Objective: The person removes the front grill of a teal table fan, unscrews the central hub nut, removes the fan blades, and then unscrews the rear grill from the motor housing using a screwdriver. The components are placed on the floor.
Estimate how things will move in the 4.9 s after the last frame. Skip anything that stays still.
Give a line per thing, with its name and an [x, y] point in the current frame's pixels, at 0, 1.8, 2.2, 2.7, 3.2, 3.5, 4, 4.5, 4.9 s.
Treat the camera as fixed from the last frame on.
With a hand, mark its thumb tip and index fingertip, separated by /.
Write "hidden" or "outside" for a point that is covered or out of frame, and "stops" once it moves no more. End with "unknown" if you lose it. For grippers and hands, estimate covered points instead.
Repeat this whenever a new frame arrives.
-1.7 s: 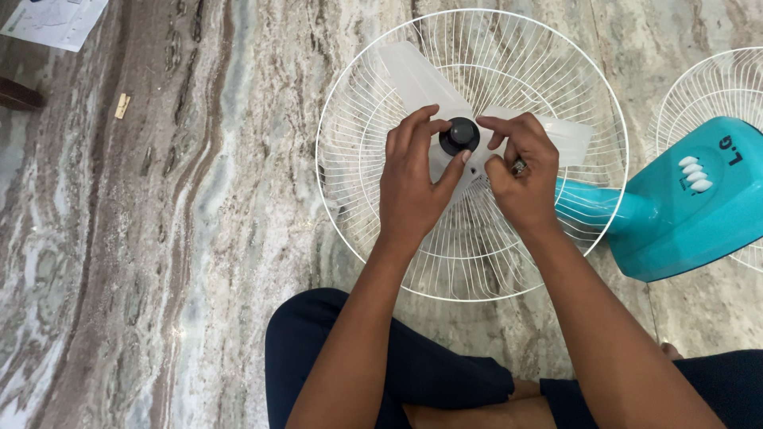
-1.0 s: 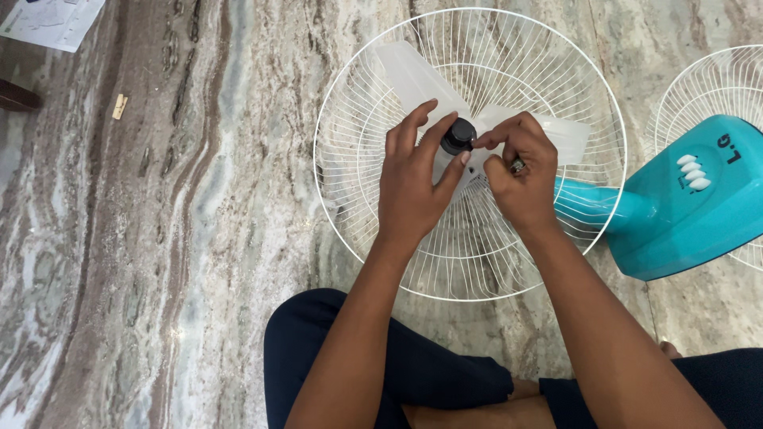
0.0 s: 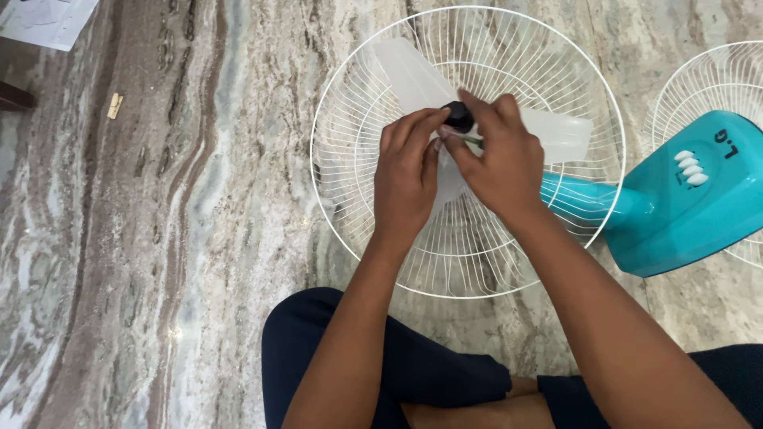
small green-handled screwdriver: [473, 139] hidden [522, 113] [465, 95] [467, 99] [462, 98] [454, 92] [460, 102] [479, 80]
left hand: [435, 145]/[445, 109] [431, 145]/[398, 132] [445, 154]/[443, 147] [434, 148]/[437, 142] [428, 144]/[434, 135] [429, 143]/[431, 131] [428, 141]/[430, 128] [404, 169]/[423, 141] [421, 159]/[433, 151]

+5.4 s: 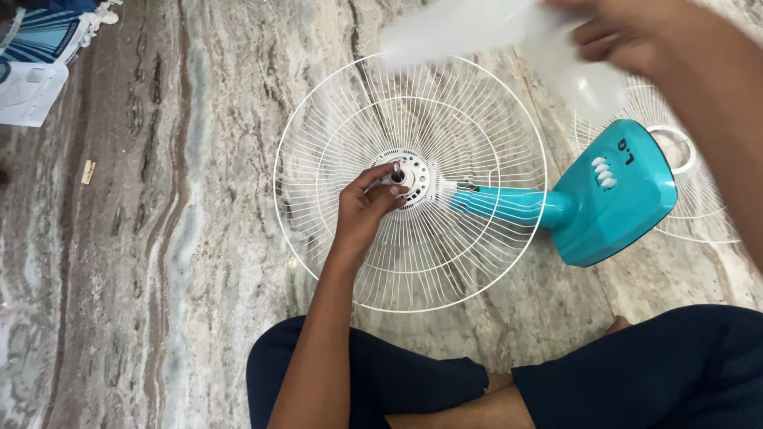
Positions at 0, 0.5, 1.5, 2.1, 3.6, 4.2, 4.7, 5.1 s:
translucent three-blade fan propeller: [542, 24] [746, 99] [657, 234] stops
left hand: [396, 190]/[396, 167] [392, 186]/[389, 163] [389, 182]/[389, 170] [395, 191]/[386, 181] [400, 202]/[393, 191] [406, 196]/[393, 157] [411, 194]/[388, 165] [410, 195]/[388, 163]
right hand: [556, 8]/[566, 15] [752, 93]/[741, 104] [583, 107]/[589, 90] [412, 194]/[421, 164] [417, 178]/[419, 165] [420, 181]/[415, 160] [419, 173]/[418, 158] [419, 174]/[421, 159]

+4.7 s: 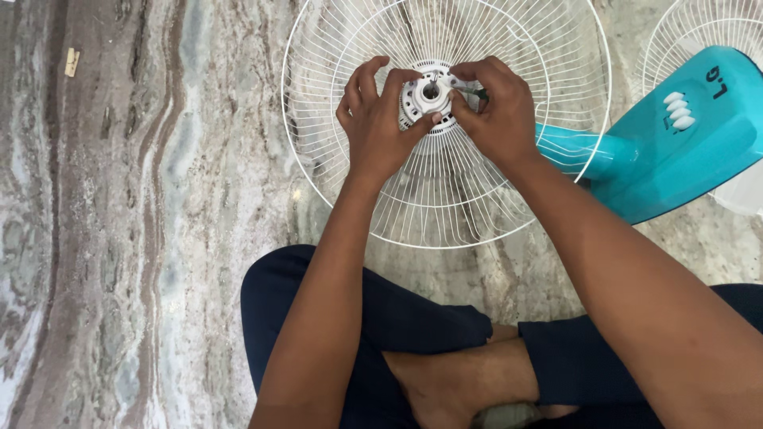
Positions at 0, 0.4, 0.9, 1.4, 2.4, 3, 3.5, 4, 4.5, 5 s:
left hand: [439, 120]/[415, 82] [438, 121]/[416, 78] [437, 115]/[420, 80] [427, 115]/[417, 86] [443, 125]/[426, 69] [452, 124]/[415, 86] [440, 132]/[419, 82] [441, 136]/[418, 119] [461, 140]/[429, 68] [456, 135]/[417, 84]
right hand: [454, 93]/[455, 73] [453, 95]/[458, 76] [455, 91]/[462, 77] [441, 127]/[457, 80] [457, 106]/[462, 68] [456, 97]/[465, 70] [442, 120]/[463, 71] [460, 105]/[464, 65] [463, 103]/[464, 68] [455, 108]/[464, 65]

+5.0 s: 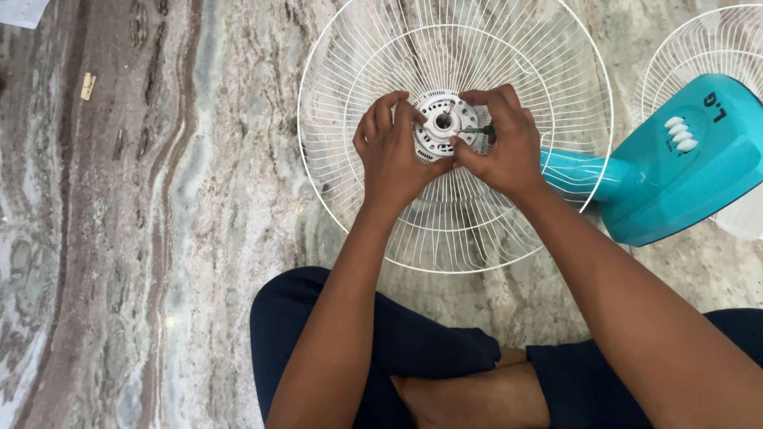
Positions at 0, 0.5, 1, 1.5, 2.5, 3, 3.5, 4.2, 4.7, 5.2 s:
left hand: [459, 165]/[422, 118] [473, 179]/[435, 101] [472, 179]/[427, 117] [470, 176]/[441, 100] [470, 173]/[421, 124] [471, 177]/[437, 104] [470, 179]/[429, 109] [470, 180]/[434, 107] [471, 174]/[423, 123] [473, 177]/[429, 108]
right hand: [459, 140]/[467, 101] [467, 139]/[467, 97] [466, 128]/[472, 98] [459, 148]/[462, 102] [459, 141]/[464, 108] [454, 135]/[468, 100] [444, 149]/[468, 104] [464, 123]/[472, 106] [450, 145]/[469, 103] [462, 130]/[467, 105]

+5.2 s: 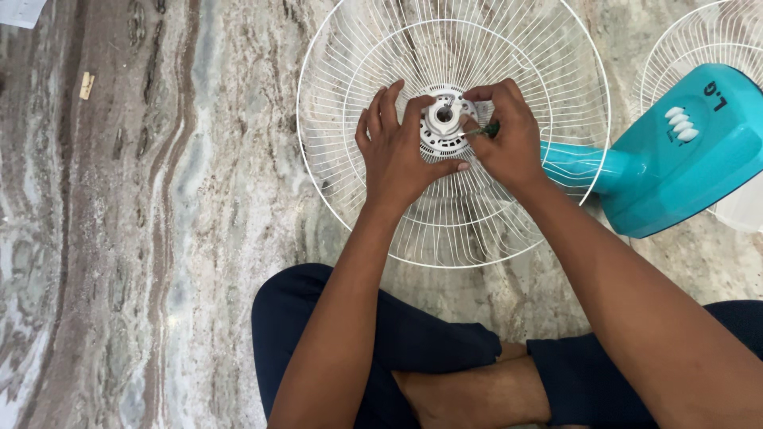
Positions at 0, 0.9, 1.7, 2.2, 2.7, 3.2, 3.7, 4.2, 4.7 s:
small green-handled screwdriver: [488, 129] [483, 165] [482, 160] [474, 166] [487, 161] [480, 169] [475, 166] stops
left hand: [473, 172]/[429, 103] [462, 161]/[429, 99] [454, 156]/[422, 120] [452, 156]/[421, 132] [457, 158]/[425, 115] [458, 167]/[445, 93] [445, 167]/[431, 102] [429, 157]/[431, 93] [431, 146]/[434, 90]
right hand: [462, 125]/[467, 100] [471, 155]/[463, 128] [461, 152]/[462, 135] [458, 158]/[464, 112] [459, 144]/[468, 131] [455, 151]/[465, 137] [457, 149]/[470, 142] [460, 151]/[459, 122] [454, 153]/[463, 132]

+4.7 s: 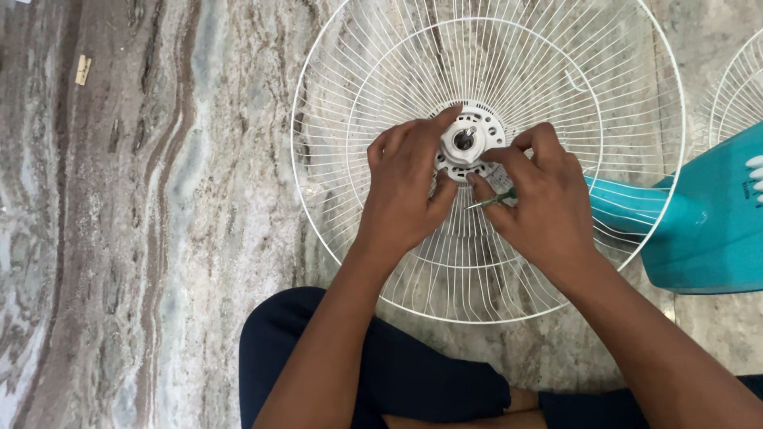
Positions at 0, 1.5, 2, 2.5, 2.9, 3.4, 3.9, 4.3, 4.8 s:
left hand: [446, 175]/[454, 111] [443, 161]/[434, 104] [444, 155]/[436, 108] [444, 154]/[435, 112] [444, 155]/[438, 118] [445, 153]/[442, 114] [439, 164]/[447, 114] [445, 169]/[449, 114] [466, 171]/[451, 112]
right hand: [474, 183]/[487, 158] [474, 180]/[488, 152] [473, 179]/[491, 154] [470, 181]/[496, 148] [470, 184]/[495, 135] [471, 187]/[492, 133] [475, 180]/[493, 135] [475, 178]/[497, 142] [476, 182]/[486, 129]

